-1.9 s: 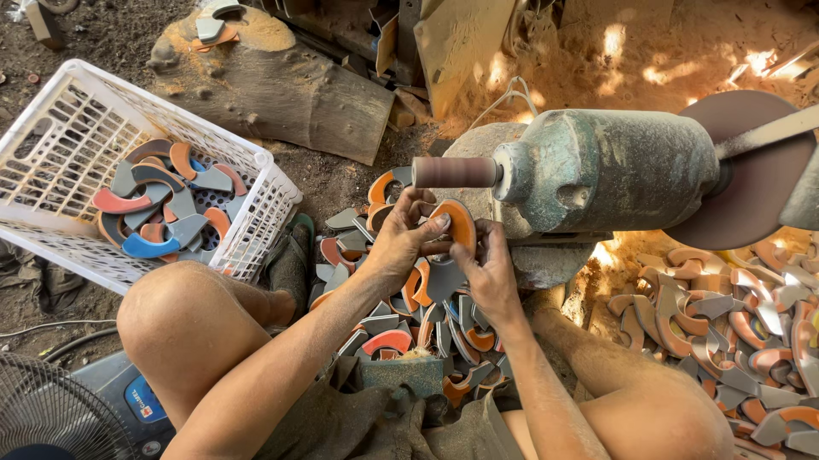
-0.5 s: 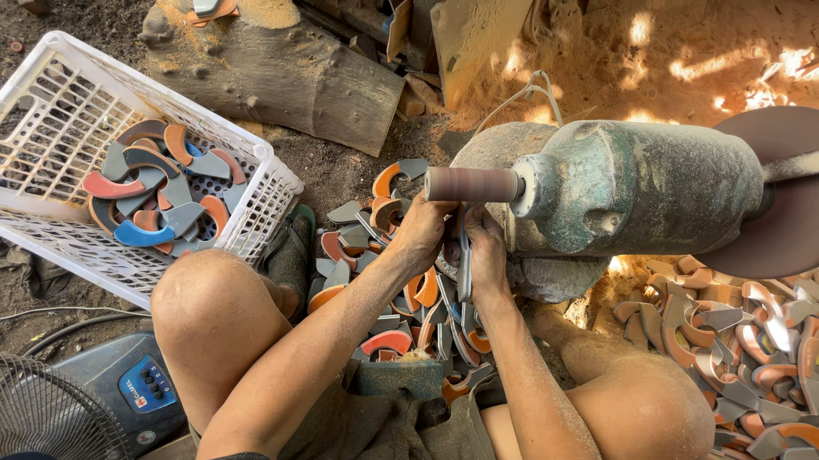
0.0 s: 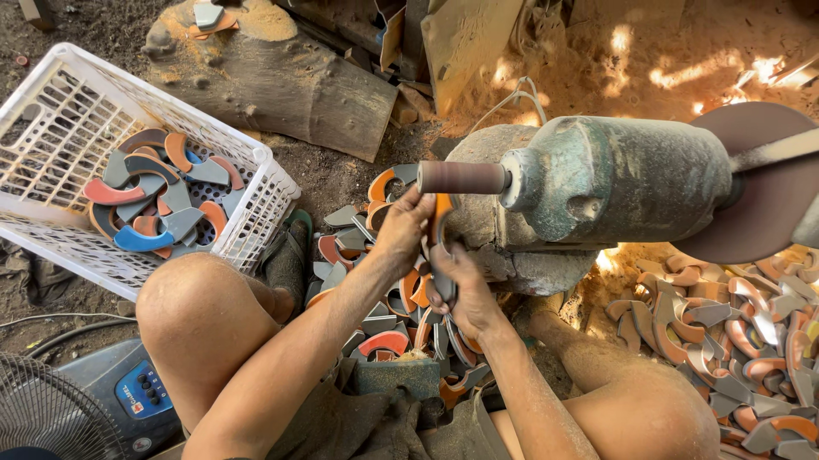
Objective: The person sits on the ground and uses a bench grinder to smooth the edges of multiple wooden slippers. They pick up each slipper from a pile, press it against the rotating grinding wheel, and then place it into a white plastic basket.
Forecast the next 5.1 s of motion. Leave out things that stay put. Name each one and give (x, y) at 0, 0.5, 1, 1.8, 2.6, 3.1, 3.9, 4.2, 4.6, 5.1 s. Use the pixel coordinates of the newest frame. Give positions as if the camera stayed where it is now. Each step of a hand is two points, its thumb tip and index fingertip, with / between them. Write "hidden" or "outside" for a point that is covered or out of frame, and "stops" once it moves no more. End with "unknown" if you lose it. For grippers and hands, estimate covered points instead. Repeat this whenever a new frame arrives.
orange and gray curved piece: (439, 243) (463, 166) (469, 157) (462, 172) (460, 199) (461, 240) (468, 221) (461, 232) (470, 203) (475, 198)
left hand: (432, 194)/(442, 185) (446, 191)/(454, 190) (448, 157)/(465, 154) (447, 194)/(460, 197) (449, 189)/(456, 194) (447, 233)/(456, 226) (443, 213)/(454, 200) (435, 221)/(451, 215) (450, 190)/(457, 186) (454, 178)/(456, 177)
right hand: (444, 256)/(433, 259) (444, 223)/(438, 223) (441, 193)/(443, 175) (447, 238)/(448, 254) (450, 229)/(458, 238) (465, 264)/(470, 268) (473, 243)/(475, 242) (471, 260)/(464, 252) (469, 229)/(464, 221) (471, 220)/(465, 218)

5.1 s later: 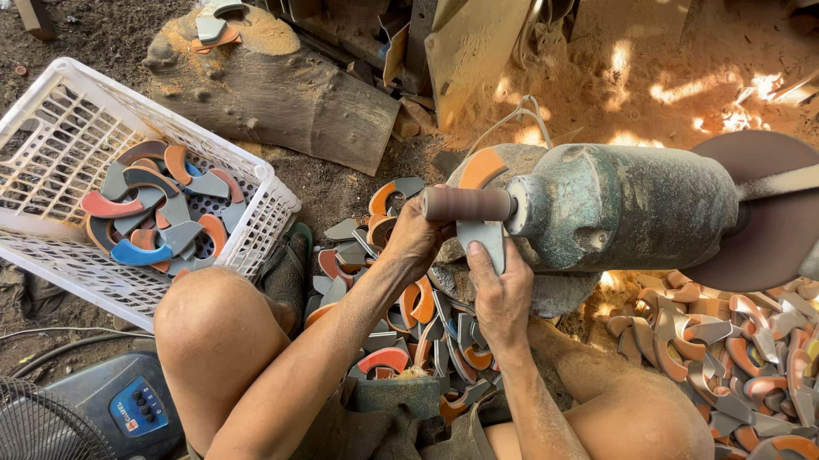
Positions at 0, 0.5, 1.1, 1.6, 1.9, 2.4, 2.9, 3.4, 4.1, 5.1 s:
orange and gray curved piece: (479, 222) (468, 242) (454, 274) (446, 250) (447, 226) (449, 241) (448, 221) (452, 243) (445, 225) (454, 272)
left hand: (458, 201)/(459, 200) (442, 229)/(449, 226) (430, 264)/(436, 249) (422, 173)/(438, 183) (425, 147)/(444, 145) (439, 167)/(450, 177) (427, 140)/(443, 135) (436, 171)/(447, 178) (421, 149)/(438, 149) (447, 217)/(461, 230)
right hand: (476, 247)/(469, 243) (482, 269)/(475, 260) (472, 299)/(463, 293) (467, 260)/(442, 254) (468, 238)/(446, 232) (458, 266)/(440, 262) (467, 232)/(446, 220) (457, 264)/(439, 251) (464, 239)/(445, 227) (459, 258)/(444, 276)

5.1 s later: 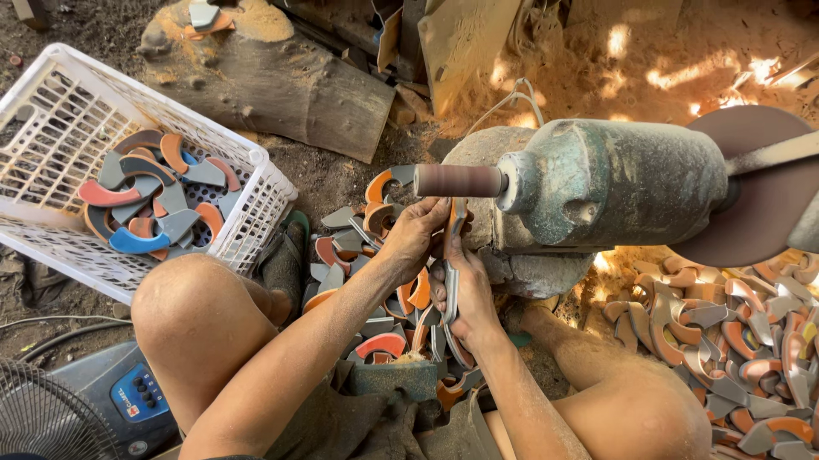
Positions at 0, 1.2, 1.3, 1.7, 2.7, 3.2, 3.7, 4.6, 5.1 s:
orange and gray curved piece: (453, 252) (445, 213) (451, 206) (477, 156) (458, 197) (459, 165) (463, 167) (455, 237) (461, 206)
left hand: (446, 198)/(461, 211) (429, 208)/(441, 199) (435, 204)/(447, 196) (448, 173)/(457, 159) (446, 203)/(453, 195) (456, 175)/(463, 165) (458, 198)/(462, 184) (440, 205)/(440, 180) (454, 181)/(457, 161)
right hand: (458, 237)/(443, 256) (428, 252)/(433, 261) (435, 238)/(437, 250) (435, 207)/(442, 220) (433, 239)/(444, 196) (457, 214)/(459, 216) (459, 226)/(463, 223) (435, 251)/(435, 259) (439, 219)/(442, 233)

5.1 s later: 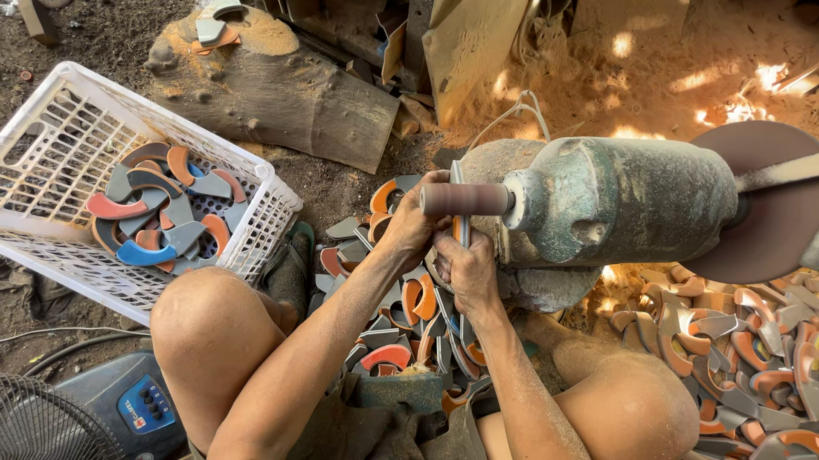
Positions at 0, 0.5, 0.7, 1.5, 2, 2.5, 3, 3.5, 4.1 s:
orange and gray curved piece: (461, 224) (462, 221) (457, 246) (462, 224) (463, 249) (457, 246) (461, 229) (459, 260) (457, 229)
left hand: (453, 198)/(455, 178) (440, 176)/(457, 174) (447, 216)/(454, 203) (455, 193)/(459, 171) (457, 219)/(464, 212) (451, 217)/(462, 206) (458, 198)/(459, 176) (449, 239)/(454, 209) (449, 202)/(452, 176)
right hand: (438, 238)/(442, 252) (441, 235)/(441, 242) (435, 249)/(435, 264) (441, 237)/(446, 252) (442, 270)/(443, 289) (445, 265)/(449, 285) (451, 248)/(453, 264) (435, 286)/(436, 297) (437, 235)/(437, 244)

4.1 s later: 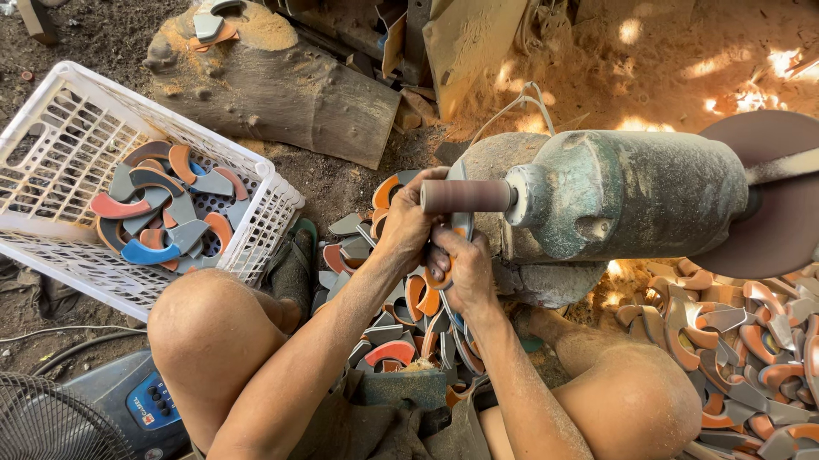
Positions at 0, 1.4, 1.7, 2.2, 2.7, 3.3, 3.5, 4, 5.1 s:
orange and gray curved piece: (459, 227) (462, 233) (464, 248) (463, 277) (468, 265) (472, 234) (474, 261) (464, 291) (454, 264)
left hand: (450, 199)/(454, 173) (440, 174)/(457, 168) (456, 195)/(461, 192) (459, 225)/(469, 213) (451, 211)/(477, 214) (451, 177)/(473, 192) (459, 209)/(477, 207) (459, 246)/(462, 216) (452, 210)/(457, 211)
right hand: (438, 233)/(439, 242) (469, 197)/(448, 203) (468, 218)/(454, 218) (467, 244)/(453, 255) (480, 232)/(461, 237) (480, 206)/(474, 212) (483, 228)/(469, 231) (473, 266)/(452, 276) (456, 238)/(444, 245)

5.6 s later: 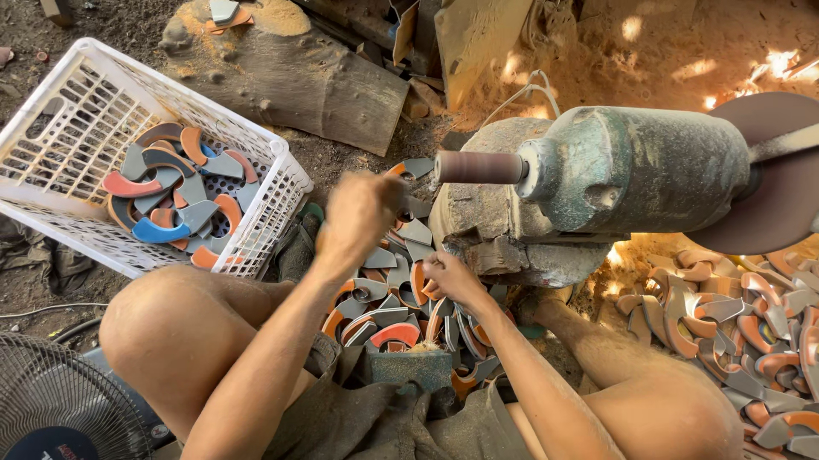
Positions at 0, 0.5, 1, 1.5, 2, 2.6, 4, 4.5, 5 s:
orange and gray curved piece: (388, 192) (155, 202) stops
blue and gray curved piece: hidden hidden (438, 276) (449, 254) (470, 233) (473, 228) (481, 149) (476, 200) (479, 228)
left hand: (387, 201)/(400, 182) (381, 205)/(373, 188) (398, 242)/(398, 228) (438, 218)/(447, 216) (467, 205)/(475, 207) (472, 203)/(480, 198) (467, 124)/(476, 126) (468, 163)/(473, 171) (473, 197)/(484, 190)
right hand: (418, 262)/(419, 262) (440, 293)/(433, 245) (458, 269)/(453, 252) (447, 286)/(466, 254) (450, 252)/(444, 253) (451, 247)/(439, 255) (468, 193)/(466, 195) (460, 229)/(461, 248) (461, 253)/(457, 256)

